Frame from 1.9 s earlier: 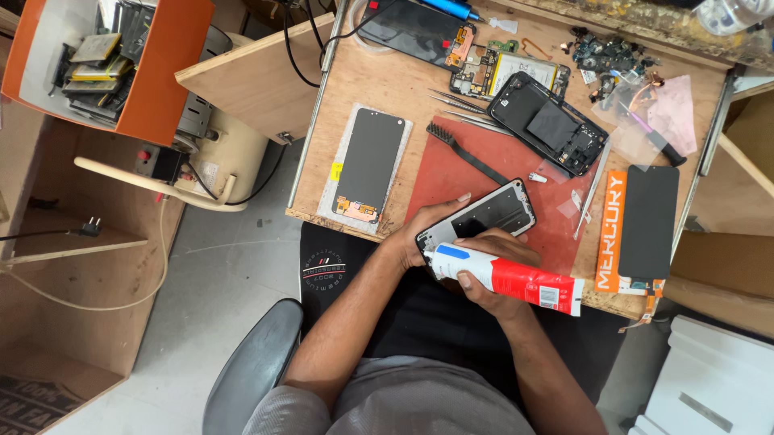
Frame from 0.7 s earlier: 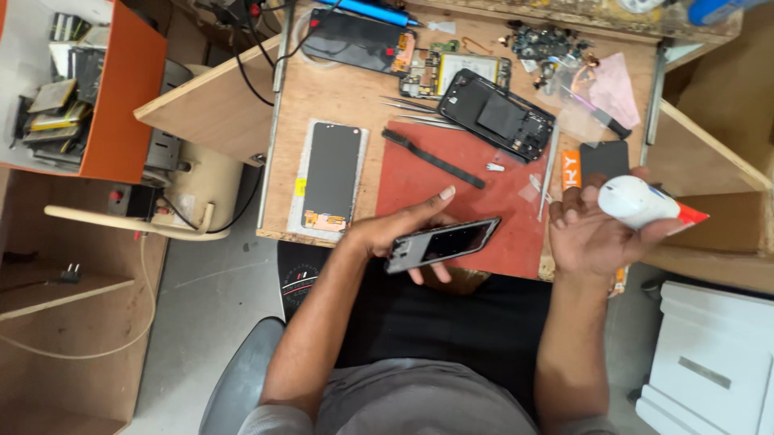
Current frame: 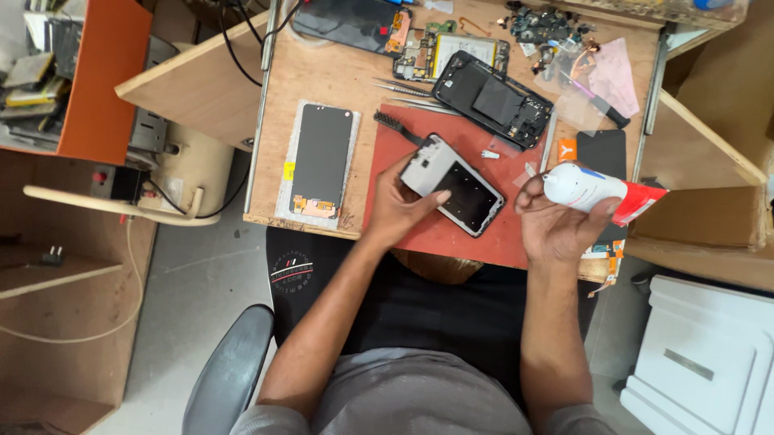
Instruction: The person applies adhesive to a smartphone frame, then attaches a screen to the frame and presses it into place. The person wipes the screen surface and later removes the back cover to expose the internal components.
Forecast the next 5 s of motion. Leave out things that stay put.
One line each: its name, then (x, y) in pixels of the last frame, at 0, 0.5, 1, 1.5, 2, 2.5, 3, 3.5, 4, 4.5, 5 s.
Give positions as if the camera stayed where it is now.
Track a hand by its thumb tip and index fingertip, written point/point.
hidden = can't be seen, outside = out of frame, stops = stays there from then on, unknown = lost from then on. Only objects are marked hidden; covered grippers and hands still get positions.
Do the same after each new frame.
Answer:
black and silver phone frame: (452, 185) (461, 195) stops
red and white glue tube: (601, 193) (501, 226) (490, 223) (487, 224) (486, 225) (486, 224) (489, 223) (491, 223) (495, 222) stops
left hand: (448, 193)/(439, 153) (455, 197)/(456, 177) (452, 205)/(456, 185) (451, 208)/(454, 188) (452, 207)/(454, 189) (448, 204)/(455, 186) (445, 204)/(454, 187) (446, 203)/(455, 187) (451, 198)/(455, 187) stops
right hand: (623, 207)/(562, 173) (452, 220)/(467, 186) (439, 213)/(458, 177) (438, 210)/(455, 180) (437, 214)/(455, 179) (435, 212)/(455, 179) (439, 209)/(460, 176) (443, 207)/(462, 176) (447, 205)/(466, 175) stops

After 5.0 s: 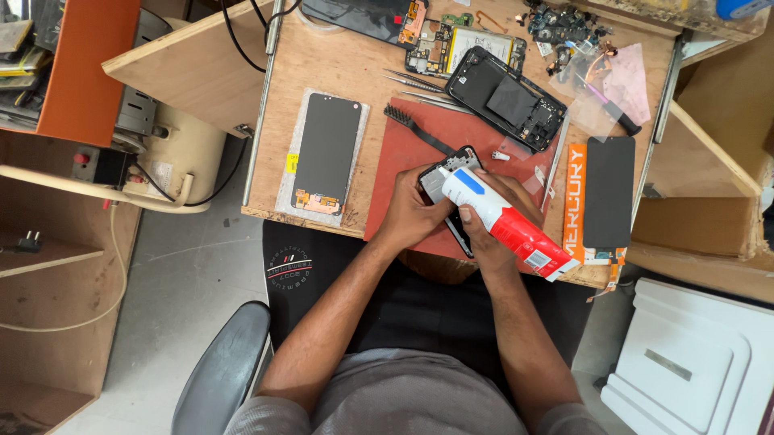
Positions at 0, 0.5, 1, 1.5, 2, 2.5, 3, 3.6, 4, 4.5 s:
left hand: (458, 194)/(462, 179) (459, 193)/(463, 179) (459, 194)/(462, 181) (458, 195)/(461, 181) (458, 195)/(461, 181) (459, 194)/(461, 185) (461, 194)/(462, 186) (439, 200)/(464, 169) (392, 172)/(457, 166) (395, 172)/(459, 164)
right hand: (459, 201)/(479, 172) (459, 200)/(481, 171) (463, 201)/(484, 169) (465, 200)/(487, 169) (464, 198)/(487, 170) (464, 199)/(489, 167) (472, 198)/(493, 168) (465, 217)/(480, 182) (454, 209)/(470, 178) (451, 214)/(468, 179)

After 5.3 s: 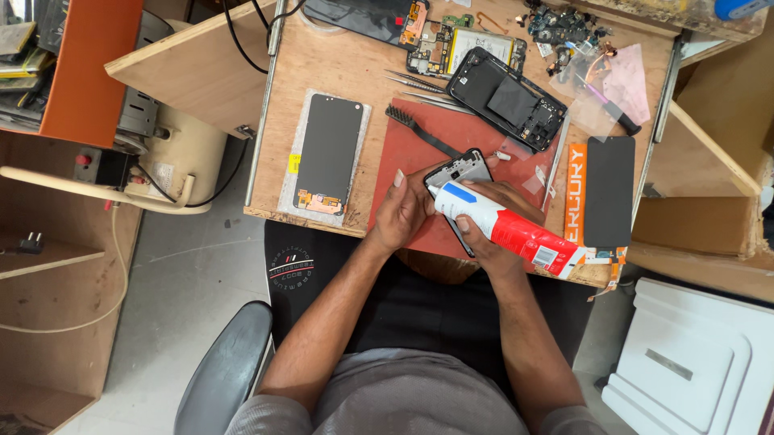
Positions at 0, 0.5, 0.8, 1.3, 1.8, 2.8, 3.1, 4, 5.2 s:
red and white glue tube: (504, 227) (502, 229) (503, 230) (507, 234) (508, 235) (511, 240) (513, 241) (515, 248) (517, 255)
right hand: (456, 212)/(469, 184) (453, 214)/(468, 183) (454, 217)/(467, 186) (455, 218)/(468, 191) (458, 218)/(469, 193) (462, 224)/(475, 200) (464, 226)/(476, 202) (468, 233)/(479, 209) (472, 241)/(484, 218)

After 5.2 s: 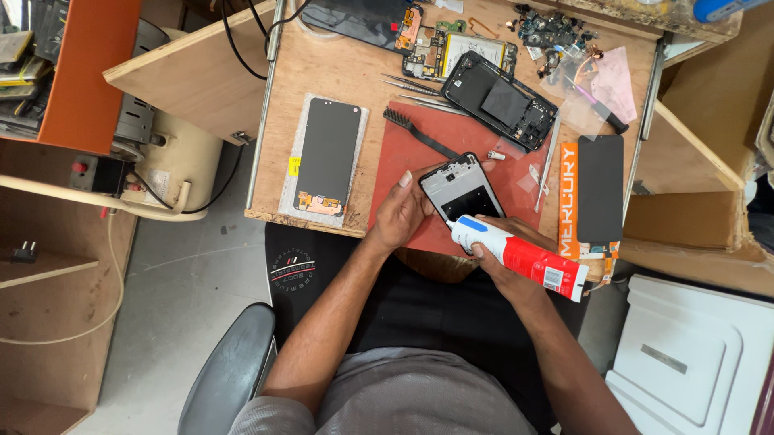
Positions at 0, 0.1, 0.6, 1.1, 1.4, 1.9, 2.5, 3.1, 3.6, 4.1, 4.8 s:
red and white glue tube: (515, 254) (515, 254) (517, 258) (519, 262) (520, 265) (521, 270) (523, 275) (524, 278) (525, 282) (527, 285) (529, 290)
left hand: (405, 177)/(454, 169) (411, 172)/(457, 167) (456, 199)/(467, 173) (456, 196)/(466, 175) (455, 197)/(465, 176) (454, 199)/(463, 177) stops
right hand: (470, 241)/(481, 218) (472, 242)/(482, 218) (473, 244)/(483, 221) (476, 248)/(485, 225) (475, 251)/(485, 228) (479, 256)/(488, 233) (480, 260)/(489, 238) (481, 264)/(490, 243) (483, 268)/(493, 246) (487, 271)/(495, 249) (489, 275)/(498, 255)

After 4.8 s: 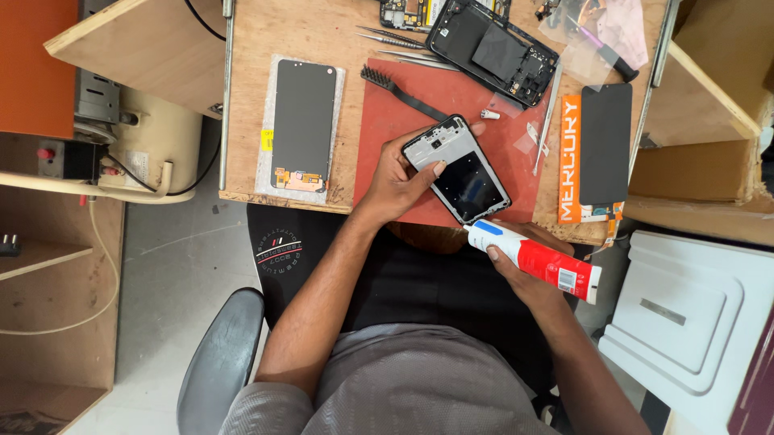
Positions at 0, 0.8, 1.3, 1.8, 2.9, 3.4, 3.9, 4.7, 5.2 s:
black and silver phone frame: (456, 169) (454, 166) (454, 166) (453, 165) (430, 201) (511, 150) (521, 223) (497, 222) (492, 222)
red and white glue tube: (530, 257) (533, 260) (535, 261) (533, 259) (615, 232) (755, 197) outside outside outside
left hand: (443, 167)/(450, 134) (442, 165)/(447, 132) (442, 165)/(446, 130) (442, 163)/(446, 129) (405, 208)/(417, 179) (524, 184)/(522, 153) (542, 251)/(549, 230) (531, 249)/(528, 249) (530, 248)/(519, 263)
right hand: (487, 243)/(496, 221) (490, 248)/(499, 224) (491, 248)/(500, 223) (488, 247)/(499, 222) (620, 232)/(561, 212) outside/(711, 178) outside outside outside

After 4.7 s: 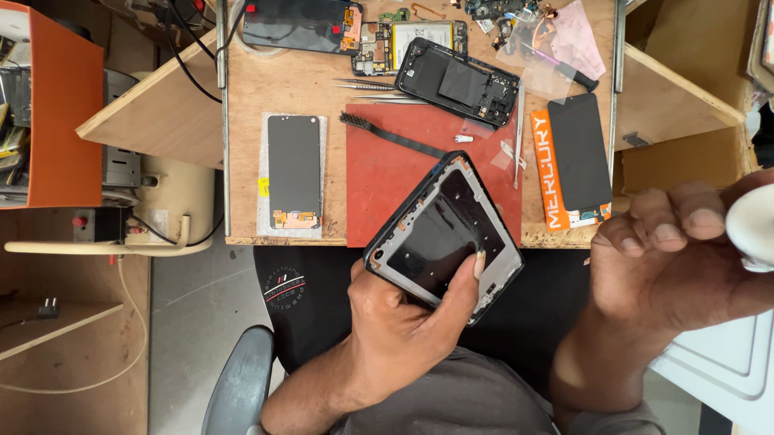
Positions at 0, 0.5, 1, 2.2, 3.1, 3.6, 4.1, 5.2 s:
black and silver phone frame: (444, 239) (441, 240) (442, 247) (450, 260) (450, 262) stops
red and white glue tube: (755, 230) (752, 236) (601, 349) (565, 355) (571, 352) (567, 355) (574, 354) (576, 359)
left hand: (477, 261)/(474, 260) (477, 260)/(469, 274) (476, 266)/(484, 262) (479, 288)/(477, 291) (482, 290)/(482, 292) (480, 290)/(479, 292) (484, 290)/(484, 291) (488, 291)/(492, 289)
right hand: outside/(740, 207) outside/(741, 210) (587, 267)/(562, 193) (489, 372)/(564, 252) (497, 364)/(567, 253) (495, 368)/(569, 254) (500, 363)/(575, 254) (507, 353)/(586, 256)

